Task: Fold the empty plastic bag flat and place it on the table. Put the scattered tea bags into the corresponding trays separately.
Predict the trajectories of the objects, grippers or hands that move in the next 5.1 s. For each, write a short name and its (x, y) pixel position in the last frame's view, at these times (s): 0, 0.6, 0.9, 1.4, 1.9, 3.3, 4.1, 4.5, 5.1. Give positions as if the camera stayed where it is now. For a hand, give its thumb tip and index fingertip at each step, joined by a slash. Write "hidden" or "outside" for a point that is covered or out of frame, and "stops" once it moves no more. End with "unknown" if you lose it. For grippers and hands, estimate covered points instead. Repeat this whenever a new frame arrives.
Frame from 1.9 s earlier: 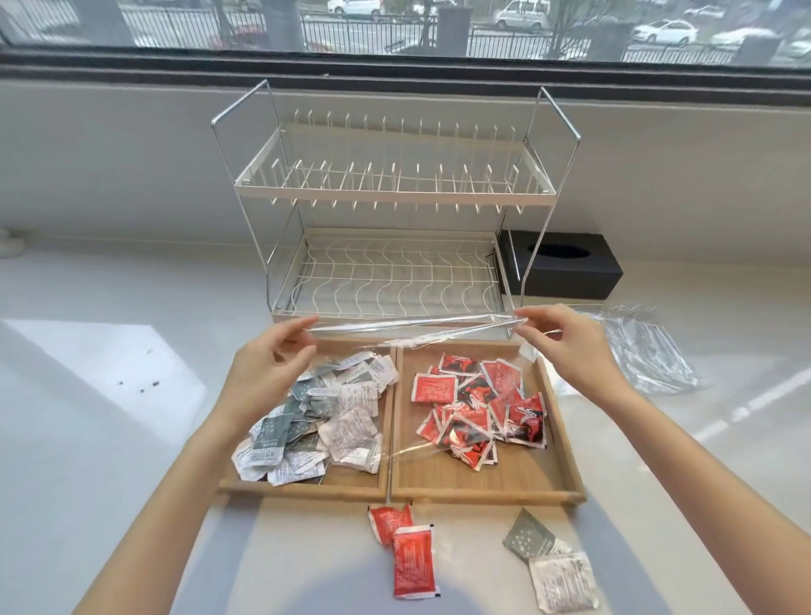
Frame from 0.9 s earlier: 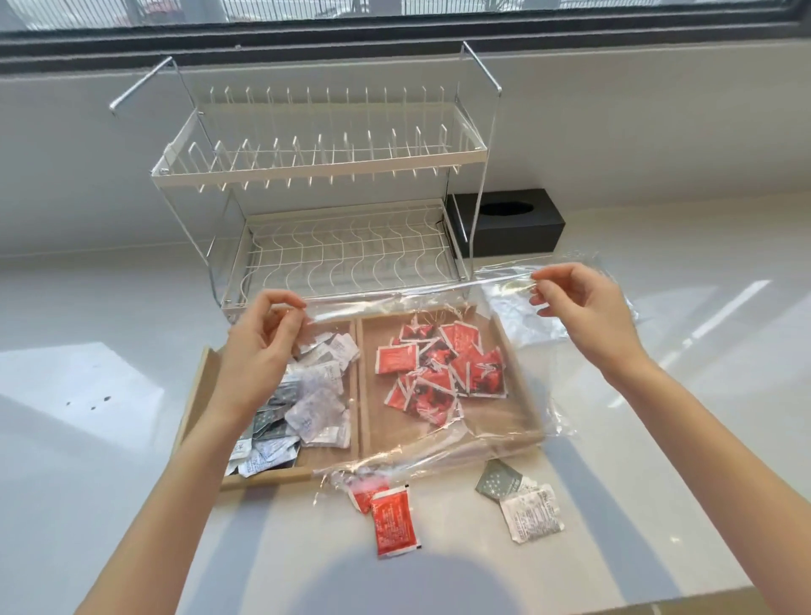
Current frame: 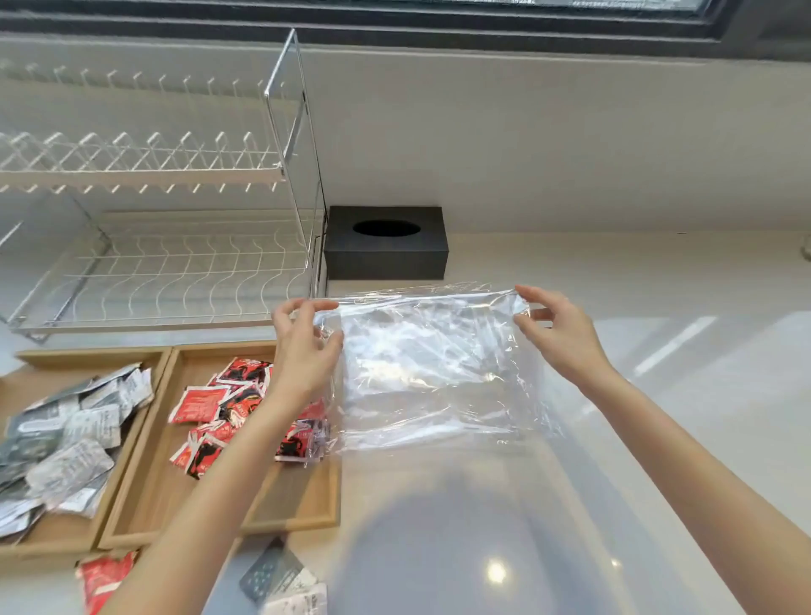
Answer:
clear plastic bag: (433, 370) (428, 332) (429, 329) (425, 338) stops
gray-green tea bag: (271, 572) hidden hidden hidden hidden (278, 564) (207, 555) (31, 489) (21, 461)
white tea bag: (298, 602) hidden hidden hidden hidden (299, 613) (267, 582) (146, 496) (97, 450)
left hand: (338, 327)/(337, 302) (382, 294)/(362, 280) (414, 309)/(388, 280) (414, 316)/(388, 286) (410, 319)/(389, 290) (272, 582)/(263, 542) (198, 565)/(185, 574) (6, 497)/outside outside
right hand: (517, 312)/(513, 284) (482, 286)/(488, 265) (450, 307)/(454, 276) (445, 314)/(448, 285) (443, 315)/(449, 280) outside/(301, 569) (263, 581)/(263, 583) (124, 506)/(130, 474) (78, 499)/(92, 454)

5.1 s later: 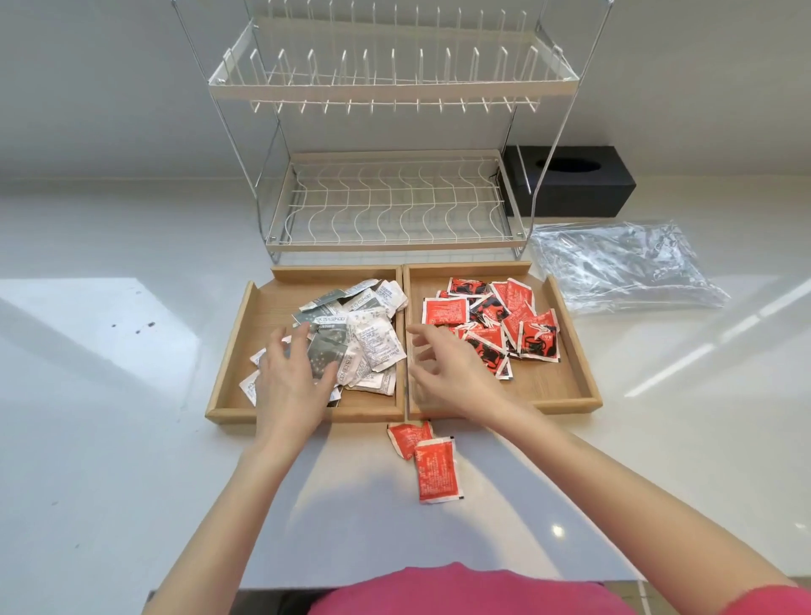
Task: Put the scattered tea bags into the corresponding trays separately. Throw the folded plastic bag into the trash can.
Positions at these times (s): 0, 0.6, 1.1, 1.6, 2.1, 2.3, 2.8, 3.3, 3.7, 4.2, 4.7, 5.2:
clear plastic bag: (623, 266) (623, 266) (623, 266) (623, 266) (623, 266) (623, 266) (623, 266) (602, 274) (590, 284) (649, 290) (640, 383) (552, 574)
crinkled clear plastic bag: (623, 266) (623, 266) (623, 266) (623, 266) (623, 266) (623, 266) (623, 266) (604, 273) (592, 283) (653, 288) (645, 383) (555, 580)
red tea bag: (409, 437) (422, 439) (425, 425) (451, 358) (482, 381) (480, 381) (475, 382) (475, 382) (475, 382) (475, 382) (475, 382) hidden
red tea bag: (437, 470) (439, 475) (449, 430) (531, 348) (527, 371) (527, 370) (527, 370) (527, 370) (527, 370) (527, 370) hidden hidden
left hand: (332, 362)/(314, 332) (419, 462)/(427, 438) (428, 421)/(441, 417) (452, 345)/(453, 342) (483, 344)/(479, 323) (536, 318)/(528, 293) (642, 294)/(616, 283) (650, 291)/(653, 297) (642, 279)/(644, 286) (657, 288)/(646, 289) (618, 385)/(612, 372) (489, 607)/(489, 580)
right hand: (411, 367)/(404, 336) (438, 459)/(429, 435) (449, 423)/(443, 409) (534, 341)/(531, 331) (553, 342)/(541, 311) (587, 328)/(579, 282) (673, 282)/(661, 242) (620, 227)/(609, 208) (609, 252)/(611, 229) (689, 242)/(692, 241) (713, 357)/(722, 353) (656, 564)/(646, 565)

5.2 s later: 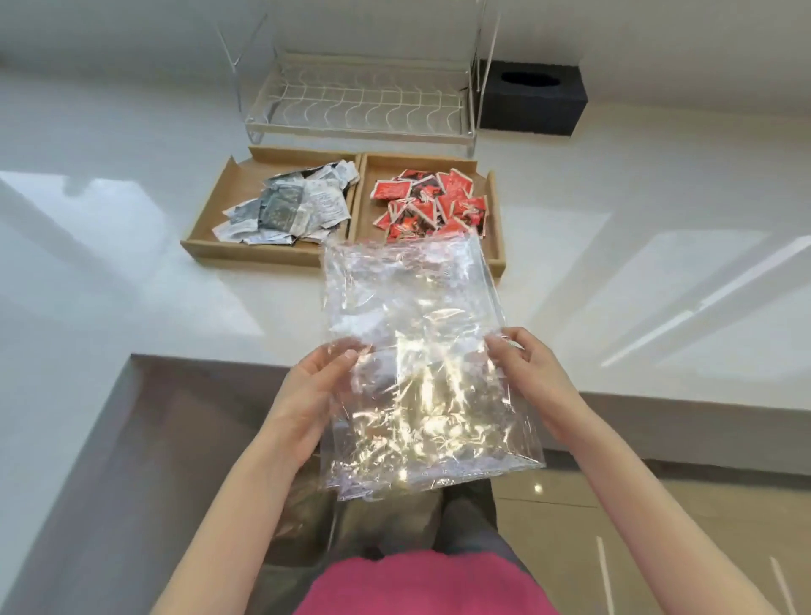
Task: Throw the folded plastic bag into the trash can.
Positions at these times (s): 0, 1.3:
clear plastic bag: (422, 364) (292, 548)
crinkled clear plastic bag: (422, 364) (292, 548)
left hand: (357, 355)/(363, 343) (236, 556)/(239, 558)
right hand: (484, 336)/(481, 342) (322, 511)/(327, 501)

